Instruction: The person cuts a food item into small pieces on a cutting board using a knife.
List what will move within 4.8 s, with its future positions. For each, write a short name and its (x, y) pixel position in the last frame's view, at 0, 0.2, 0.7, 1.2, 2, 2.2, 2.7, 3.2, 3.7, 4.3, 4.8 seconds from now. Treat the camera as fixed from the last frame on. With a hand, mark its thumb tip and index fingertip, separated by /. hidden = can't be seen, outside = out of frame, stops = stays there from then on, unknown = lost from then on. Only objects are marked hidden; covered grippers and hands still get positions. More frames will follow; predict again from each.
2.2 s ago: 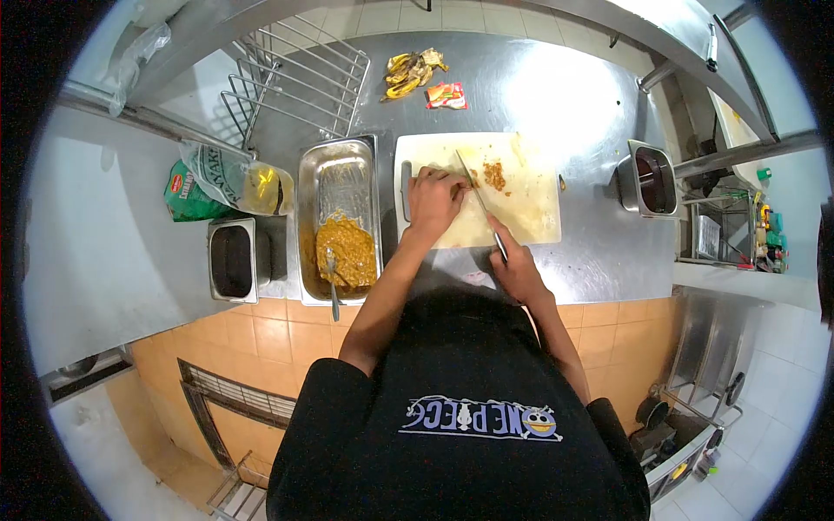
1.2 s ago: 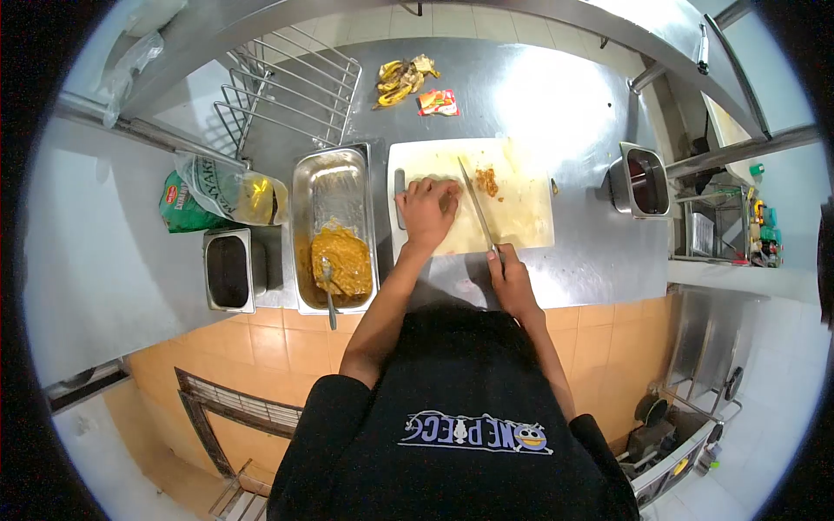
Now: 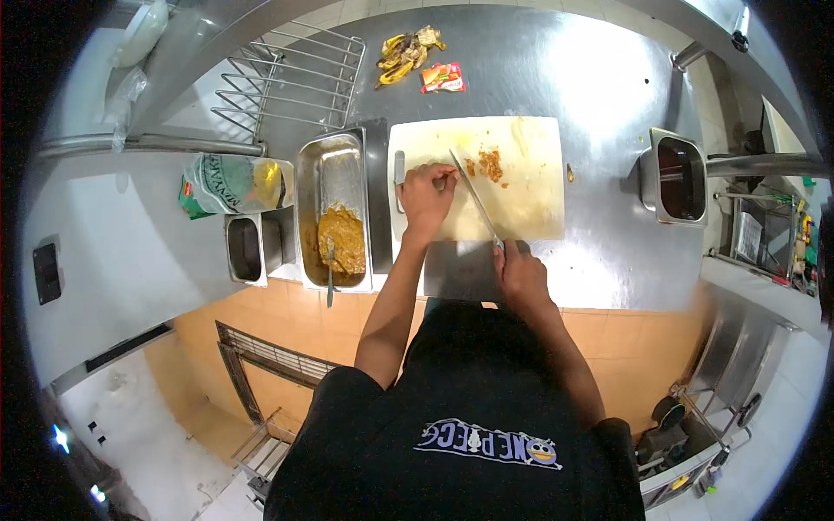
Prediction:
long steel kitchen knife: (480, 204) (478, 205) (475, 200) (487, 188) (478, 200) (479, 199) (479, 198) (472, 186) (478, 193) (487, 193) (482, 200)
right hand: (495, 249)/(504, 238) (493, 252)/(505, 256) (485, 240)/(497, 235) (499, 230)/(506, 235) (495, 242)/(505, 244) (495, 242)/(506, 244) (496, 241)/(504, 245) (487, 219)/(499, 225) (493, 233)/(503, 237) (498, 239)/(507, 237) (499, 240)/(508, 241)

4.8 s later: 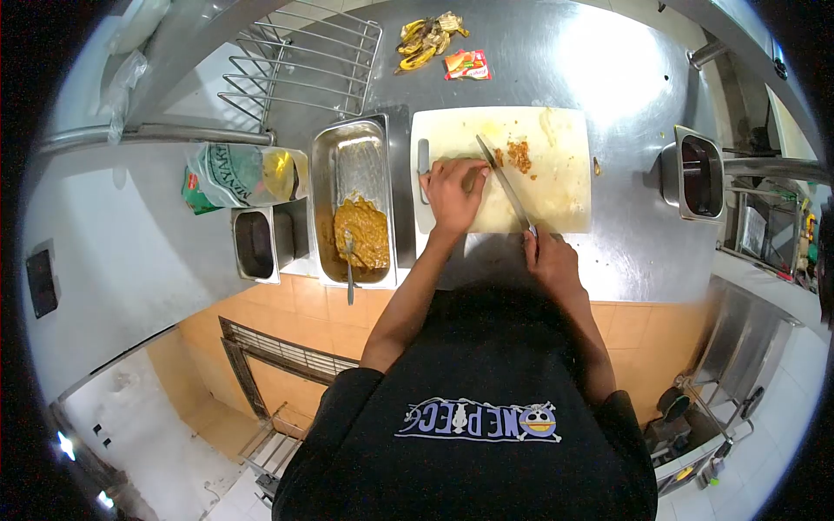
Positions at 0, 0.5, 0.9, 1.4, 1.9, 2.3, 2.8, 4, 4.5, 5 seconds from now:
right hand: (529, 233)/(537, 234) (528, 233)/(536, 234) (529, 233)/(535, 235) (519, 216)/(527, 218) (533, 230)/(540, 233) (528, 235)/(537, 236) (526, 234)/(535, 236) (529, 236)/(537, 236) (530, 237)/(536, 240) (530, 230)/(537, 234)

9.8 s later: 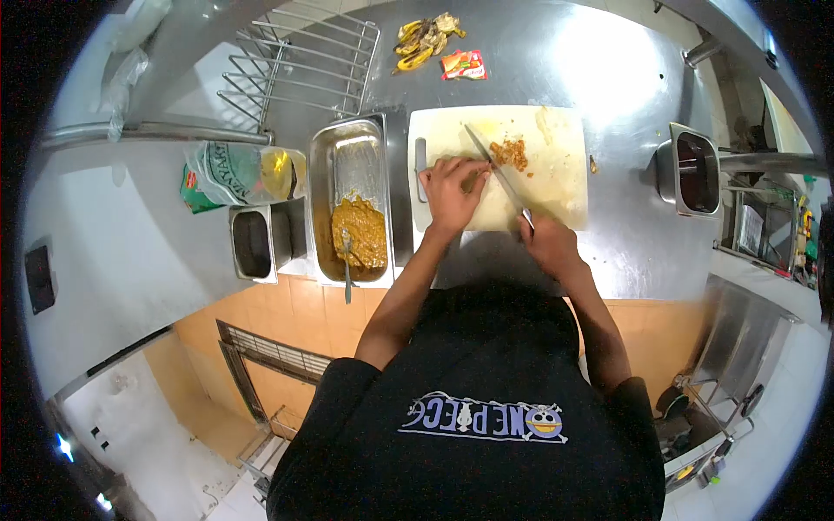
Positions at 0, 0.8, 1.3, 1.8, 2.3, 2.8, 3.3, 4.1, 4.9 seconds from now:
long steel kitchen knife: (504, 181) (502, 167) (497, 170) (494, 168) (497, 166) (492, 164) (491, 164) (495, 168) (495, 170)
right hand: (520, 215)/(528, 218) (518, 208)/(527, 209) stops

